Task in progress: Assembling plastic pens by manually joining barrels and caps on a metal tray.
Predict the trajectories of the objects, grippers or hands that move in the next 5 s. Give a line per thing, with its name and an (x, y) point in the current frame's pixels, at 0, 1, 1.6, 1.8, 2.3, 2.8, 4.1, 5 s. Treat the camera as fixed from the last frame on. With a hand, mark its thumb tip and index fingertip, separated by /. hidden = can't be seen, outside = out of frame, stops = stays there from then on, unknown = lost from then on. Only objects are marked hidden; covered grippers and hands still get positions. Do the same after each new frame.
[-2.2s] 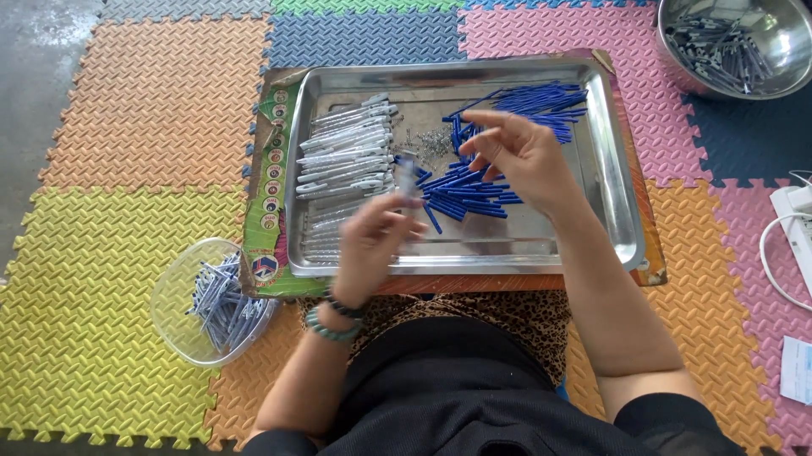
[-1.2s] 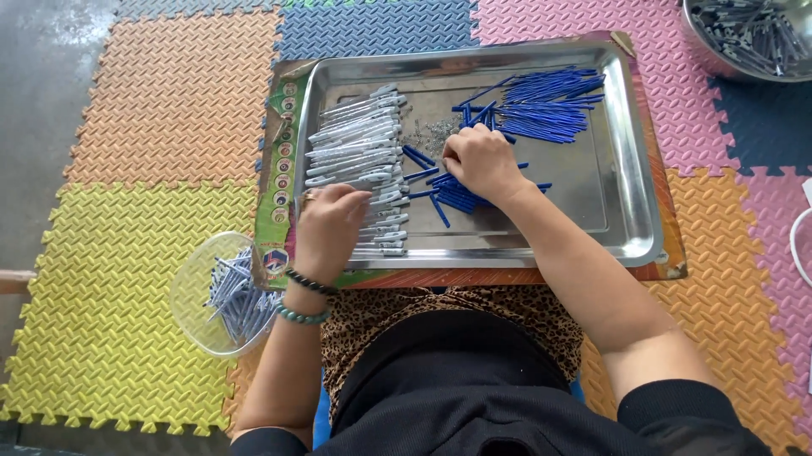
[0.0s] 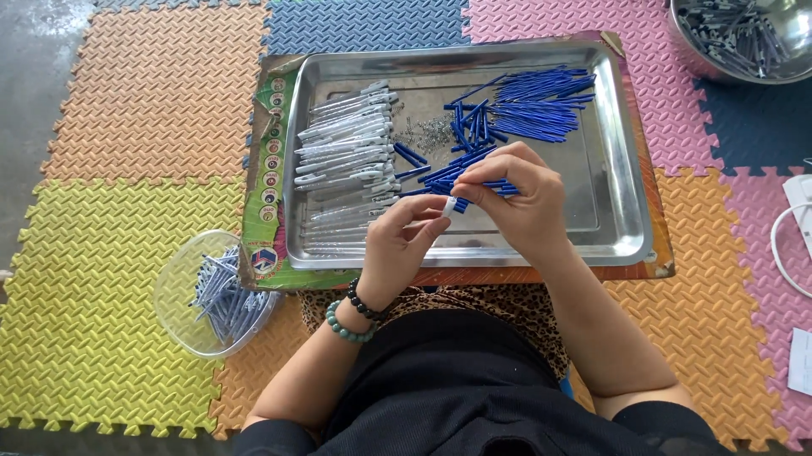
clear pen barrel with grey grip: (448, 208) (429, 206) (439, 201) (447, 210) stops
thin blue ink refill: hidden (517, 127) (510, 117) (501, 139) (482, 171) hidden hidden hidden
short blue pen tube: hidden hidden hidden hidden hidden hidden (475, 171) (457, 176)
left hand: (447, 221)/(445, 198) (434, 212)/(426, 180) (441, 213)/(438, 178) (449, 223)/(449, 188) (453, 226)/(456, 195) (445, 219)/(444, 184) stops
right hand: (455, 188)/(463, 179) (545, 132)/(546, 129) (545, 112)/(552, 108) (554, 109)/(559, 109) (500, 140)/(505, 127) (494, 153)/(490, 149) (493, 172)/(486, 166) (466, 170)/(454, 157)

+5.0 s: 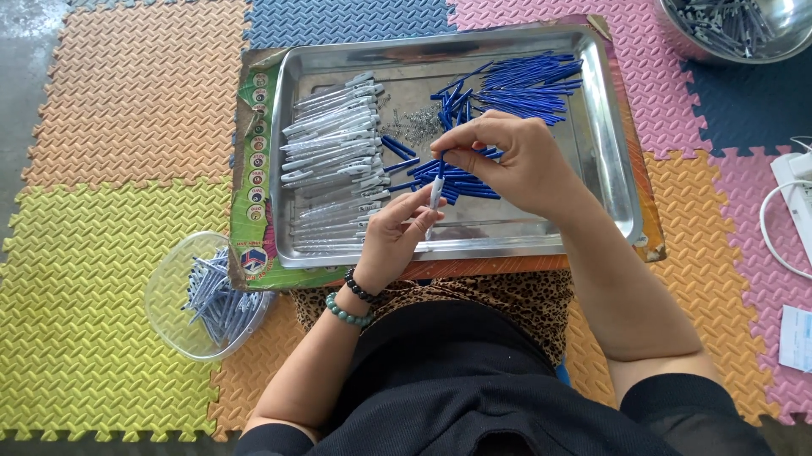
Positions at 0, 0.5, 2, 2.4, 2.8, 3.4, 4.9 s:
clear pen barrel with grey grip: (434, 205) (433, 210) (409, 185) (162, 227) hidden hidden hidden
left hand: (433, 213)/(434, 177) (433, 214)/(433, 177) (410, 207)/(411, 183) (181, 248)/(160, 233) (191, 245)/(177, 228) (294, 185)/(294, 166) (446, 142)/(441, 118)
right hand: (451, 160)/(438, 148) (450, 161)/(436, 153) (446, 128)/(437, 116) (420, 139)/(422, 136) (422, 142)/(428, 135) (430, 138)/(429, 134) (438, 107)/(445, 95)

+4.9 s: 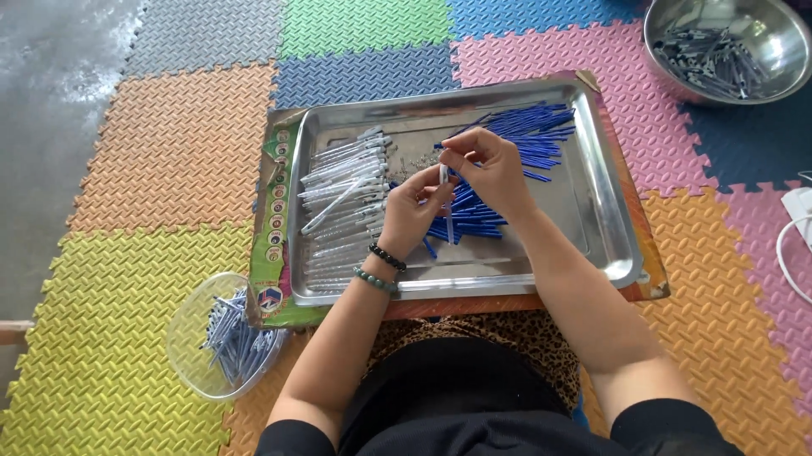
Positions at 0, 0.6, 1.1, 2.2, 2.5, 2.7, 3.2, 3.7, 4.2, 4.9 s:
clear pen barrel with grey grip: (447, 200) (443, 196) (435, 198) (443, 214) (448, 225) (450, 220) (442, 212) (438, 206) (433, 199) (443, 211)
thin blue ink refill: hidden hidden (497, 162) (460, 160) (465, 166) (462, 166) hidden hidden hidden hidden
short blue pen tube: hidden hidden hidden hidden hidden hidden hidden (456, 167) (448, 147) (456, 157)
left hand: (449, 182)/(443, 159) (448, 182)/(443, 160) (439, 176)/(429, 145) (448, 192)/(447, 169) (458, 199)/(460, 174) (456, 198)/(456, 171) (444, 184)/(439, 157) (439, 181)/(433, 155) (434, 177)/(427, 151) (447, 189)/(443, 160)
right hand: (439, 151)/(445, 140) (444, 157)/(443, 150) (511, 165)/(510, 158) (462, 151)/(457, 149) (470, 139)/(475, 110) (462, 147)/(469, 128) (454, 185)/(457, 172) (467, 173)/(462, 165) (462, 161)/(455, 150) (459, 161)/(459, 147)

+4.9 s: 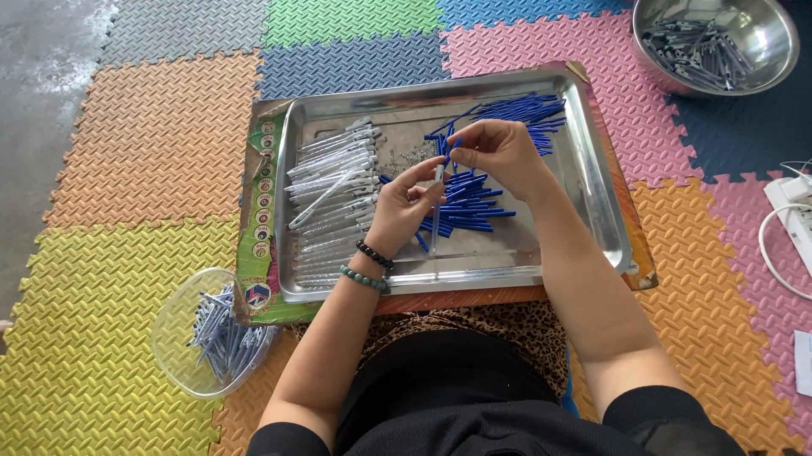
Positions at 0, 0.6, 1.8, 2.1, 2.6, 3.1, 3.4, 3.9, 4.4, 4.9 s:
clear pen barrel with grey grip: (436, 206) (436, 203) (444, 196) (447, 182) (444, 175) (438, 173) (264, 185) hidden hidden hidden
short blue pen tube: (449, 152) (446, 156) (456, 148) (459, 140) (457, 138) (450, 134) hidden hidden hidden hidden
clear pen barrel with grey grip: (321, 200) (321, 200) (321, 200) (321, 200) (321, 200) (321, 200) (321, 200) (321, 200) (339, 204) (393, 183)
left hand: (441, 184)/(437, 156) (437, 182)/(437, 156) (442, 188)/(442, 165) (444, 197)/(445, 173) (440, 192)/(441, 170) (434, 186)/(434, 164) (273, 201)/(262, 182) (202, 271)/(192, 257) (315, 225)/(313, 214) (379, 204)/(362, 188)
right hand: (452, 156)/(452, 143) (453, 148)/(449, 144) (458, 136)/(458, 127) (464, 130)/(463, 124) (460, 136)/(458, 137) (461, 130)/(456, 124) (441, 161)/(442, 157) (421, 192)/(427, 190) (451, 146)/(441, 138) (440, 143)/(437, 135)

